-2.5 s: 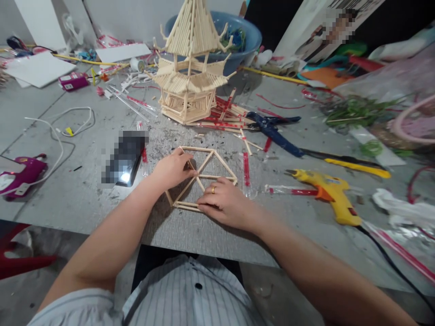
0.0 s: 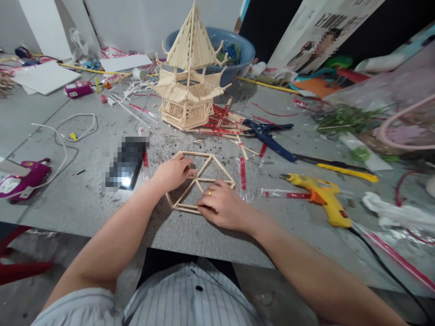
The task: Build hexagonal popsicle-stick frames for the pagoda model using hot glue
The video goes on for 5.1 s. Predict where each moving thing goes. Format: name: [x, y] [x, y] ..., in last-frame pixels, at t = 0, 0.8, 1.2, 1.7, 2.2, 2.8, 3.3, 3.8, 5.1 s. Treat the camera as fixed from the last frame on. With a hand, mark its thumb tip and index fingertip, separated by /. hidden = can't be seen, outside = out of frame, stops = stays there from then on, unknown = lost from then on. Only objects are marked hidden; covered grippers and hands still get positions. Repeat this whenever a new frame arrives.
thin wooden stick: [190, 206] [196, 200] [194, 204] [193, 205] [191, 207] [192, 206] [194, 207] [201, 196] [200, 207]
left hand: [193, 171]/[191, 167] [194, 172]/[193, 165] [194, 172]/[193, 166] [193, 172]/[192, 165] [193, 172]/[192, 164] [191, 171]/[192, 164] [193, 172]/[193, 165] [200, 185]/[199, 186] [195, 205]/[195, 211]
right hand: [197, 206]/[201, 212] [198, 203]/[198, 206] [197, 205]/[199, 209] [196, 206]/[200, 210] [195, 211]/[196, 211] [198, 206]/[200, 209] [199, 209]/[199, 211] [205, 201]/[205, 201] [208, 198]/[208, 199]

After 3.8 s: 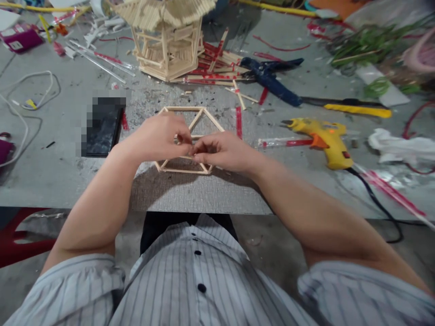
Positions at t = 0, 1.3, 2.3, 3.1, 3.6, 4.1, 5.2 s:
thin wooden stick: [188, 156] [189, 168] [190, 164] [177, 139] [181, 140] [202, 151] [199, 164]
left hand: [186, 144]/[186, 146] [183, 167]/[183, 173] [182, 163]/[186, 169] [170, 143]/[174, 142] [174, 139]/[177, 141] [196, 156]/[194, 163] [195, 167]/[190, 169]
right hand: [193, 160]/[193, 161] [197, 158]/[197, 159] [197, 153]/[198, 155] [194, 150]/[197, 151] [208, 137]/[206, 145] [209, 129]/[203, 133] [206, 133]/[199, 136]

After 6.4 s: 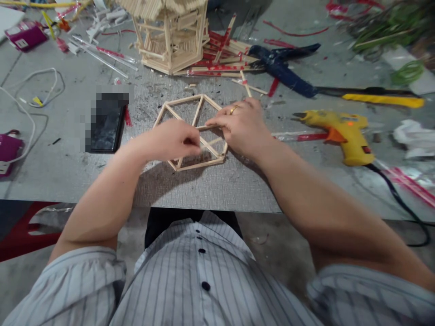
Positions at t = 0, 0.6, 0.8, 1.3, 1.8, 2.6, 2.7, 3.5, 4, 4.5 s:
hexagonal wooden stick frame: [194, 128] [189, 129] [189, 123] [182, 127] [180, 127] [180, 127] [180, 127] [180, 127] [180, 127] [173, 130]
thin wooden stick: [203, 146] [185, 126] [186, 124] [189, 142] [188, 158] [189, 158] [189, 158] [190, 159] [191, 157] [176, 101]
left hand: [194, 149]/[191, 153] [177, 127]/[178, 131] [177, 131]/[180, 133] [184, 147]/[186, 150] [186, 158]/[182, 164] [188, 161]/[185, 164] [189, 161]/[186, 164] [187, 162]/[185, 166] [186, 158]/[183, 162] [172, 113]/[174, 113]
right hand: [218, 121]/[205, 127] [200, 162]/[199, 168] [215, 152]/[207, 161] [214, 133]/[208, 143] [215, 131]/[207, 141] [217, 131]/[207, 141] [217, 132]/[207, 141] [216, 132]/[206, 140] [218, 132]/[206, 140] [199, 160]/[195, 160]

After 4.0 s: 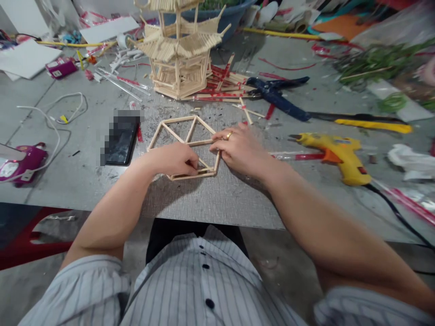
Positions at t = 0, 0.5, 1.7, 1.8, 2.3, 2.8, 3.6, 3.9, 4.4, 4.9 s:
thin wooden stick: [197, 171] [185, 122] [195, 174] [195, 174] [197, 175] [196, 174] [196, 151] [195, 168] [192, 171] [191, 174]
blue pipe cutter: [275, 94] [275, 94] [275, 94] [275, 94] [275, 94] [275, 94] [275, 94] [275, 94] [275, 94] [302, 69]
left hand: [192, 172]/[189, 175] [181, 131]/[183, 132] [197, 171]/[198, 177] [197, 171]/[199, 176] [198, 174]/[197, 180] [199, 170]/[199, 175] [200, 154]/[198, 153] [195, 173]/[193, 174] [195, 176]/[190, 177] [194, 174]/[193, 178]
right hand: [222, 149]/[211, 156] [204, 174]/[201, 174] [218, 143]/[205, 143] [219, 143]/[205, 143] [218, 143]/[207, 146] [220, 140]/[208, 142] [348, 82]/[344, 92] unknown

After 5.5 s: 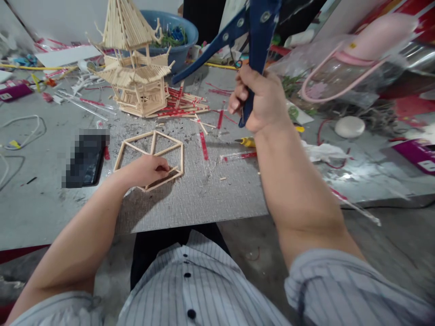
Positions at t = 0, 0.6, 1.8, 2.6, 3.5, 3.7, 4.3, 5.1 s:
thin wooden stick: [164, 175] [166, 182] [169, 181] [167, 183] stops
blue pipe cutter: [253, 36] [198, 112] [197, 117] [184, 126] [189, 125] [191, 125] [191, 123] [201, 117]
left hand: [165, 174]/[165, 178] [171, 180]/[172, 181] [172, 181]/[173, 181] [169, 183]/[171, 185] [167, 183]/[173, 185] stops
right hand: [234, 66]/[239, 82] [211, 129]/[195, 130] [207, 130]/[207, 136] [208, 137]/[215, 138] [209, 135]/[215, 138] [209, 135]/[217, 138] [211, 135]/[214, 135] [215, 131]/[221, 131]

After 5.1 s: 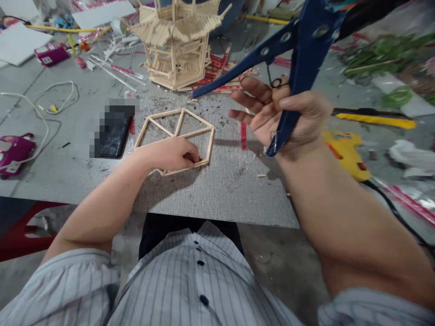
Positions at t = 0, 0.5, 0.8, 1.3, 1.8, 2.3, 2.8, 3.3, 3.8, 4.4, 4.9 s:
thin wooden stick: [186, 168] [186, 167] [187, 167] [185, 165] [179, 118] [186, 127] [198, 141] [173, 82] [185, 91] [187, 105] [188, 101]
blue pipe cutter: [306, 50] [298, 54] [296, 54] [295, 52] [287, 52] [268, 68] [268, 77] [259, 75] [224, 95] [218, 99] [218, 100]
left hand: [188, 166]/[195, 170] [190, 167]/[199, 169] [190, 167]/[198, 169] [191, 165]/[195, 166] [191, 119]/[178, 121] [198, 128]/[185, 133] [208, 139]/[195, 139] [179, 100]/[165, 99] [187, 102]/[186, 100] [192, 110]/[192, 108] [192, 108]/[192, 107]
right hand: [274, 106]/[283, 106] [273, 107]/[277, 106] [270, 108]/[277, 109] [269, 107]/[274, 105] [264, 113]/[264, 109] [260, 101]/[241, 101] [265, 103]/[231, 92] [229, 131]/[216, 111] [223, 134]/[221, 92] [222, 135]/[218, 94] [222, 136]/[215, 102]

